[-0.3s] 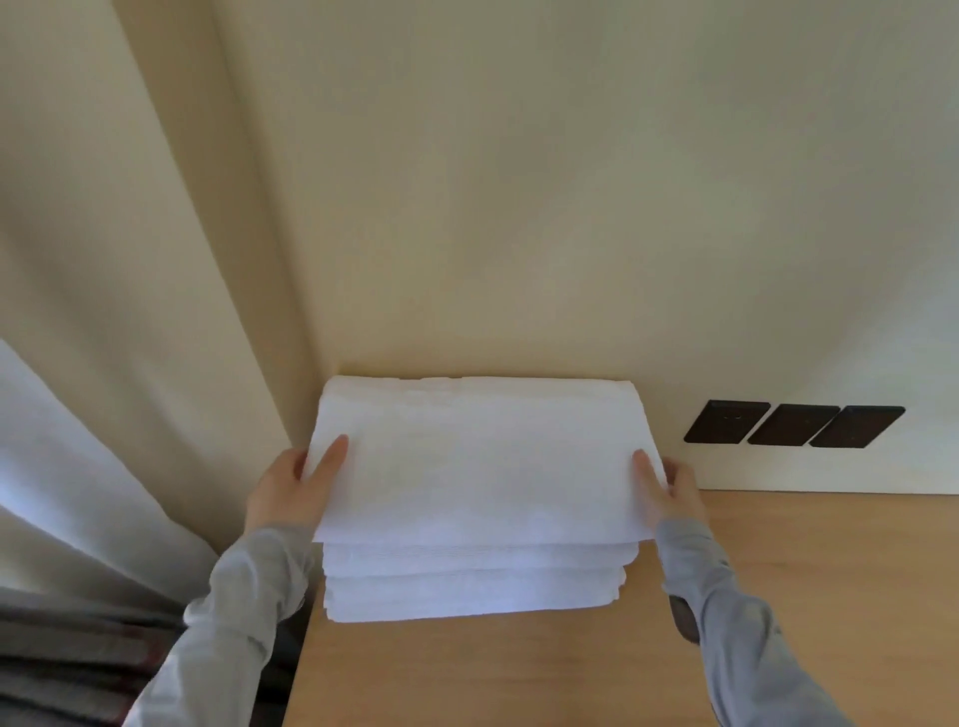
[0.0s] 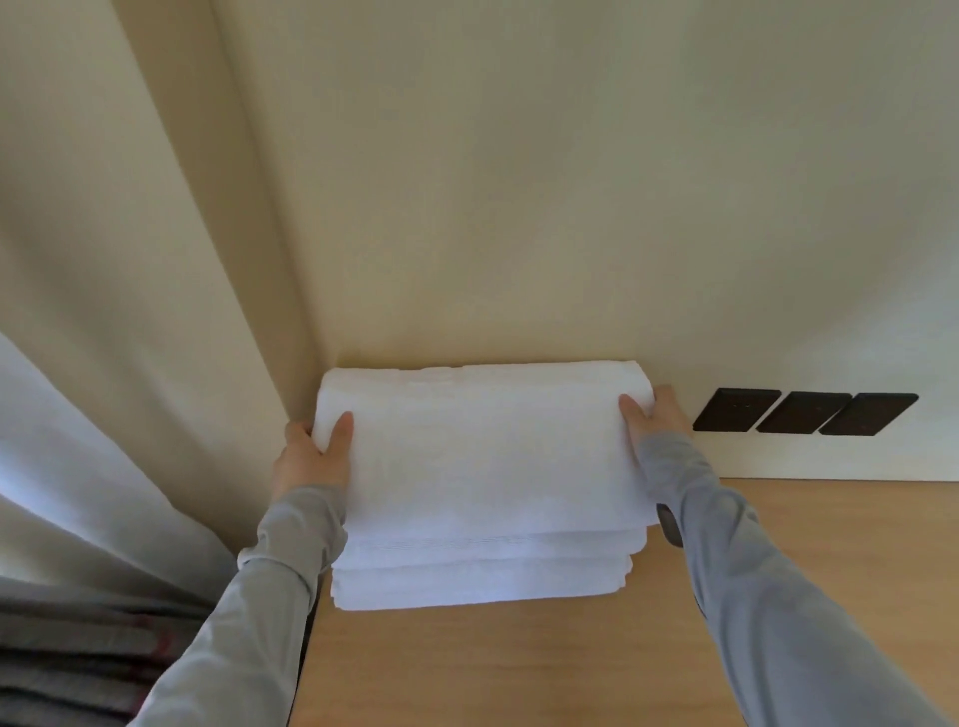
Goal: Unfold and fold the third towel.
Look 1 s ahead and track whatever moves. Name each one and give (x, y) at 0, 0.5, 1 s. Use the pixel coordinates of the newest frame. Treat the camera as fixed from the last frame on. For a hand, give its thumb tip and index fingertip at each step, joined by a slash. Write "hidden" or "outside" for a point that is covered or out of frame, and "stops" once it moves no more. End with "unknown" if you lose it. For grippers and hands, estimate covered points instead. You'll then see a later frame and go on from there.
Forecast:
left hand: (341, 415)/(314, 434) (505, 407)/(496, 360) (428, 419)/(410, 379)
right hand: (623, 396)/(642, 404) (509, 409)/(506, 370) (575, 420)/(582, 386)

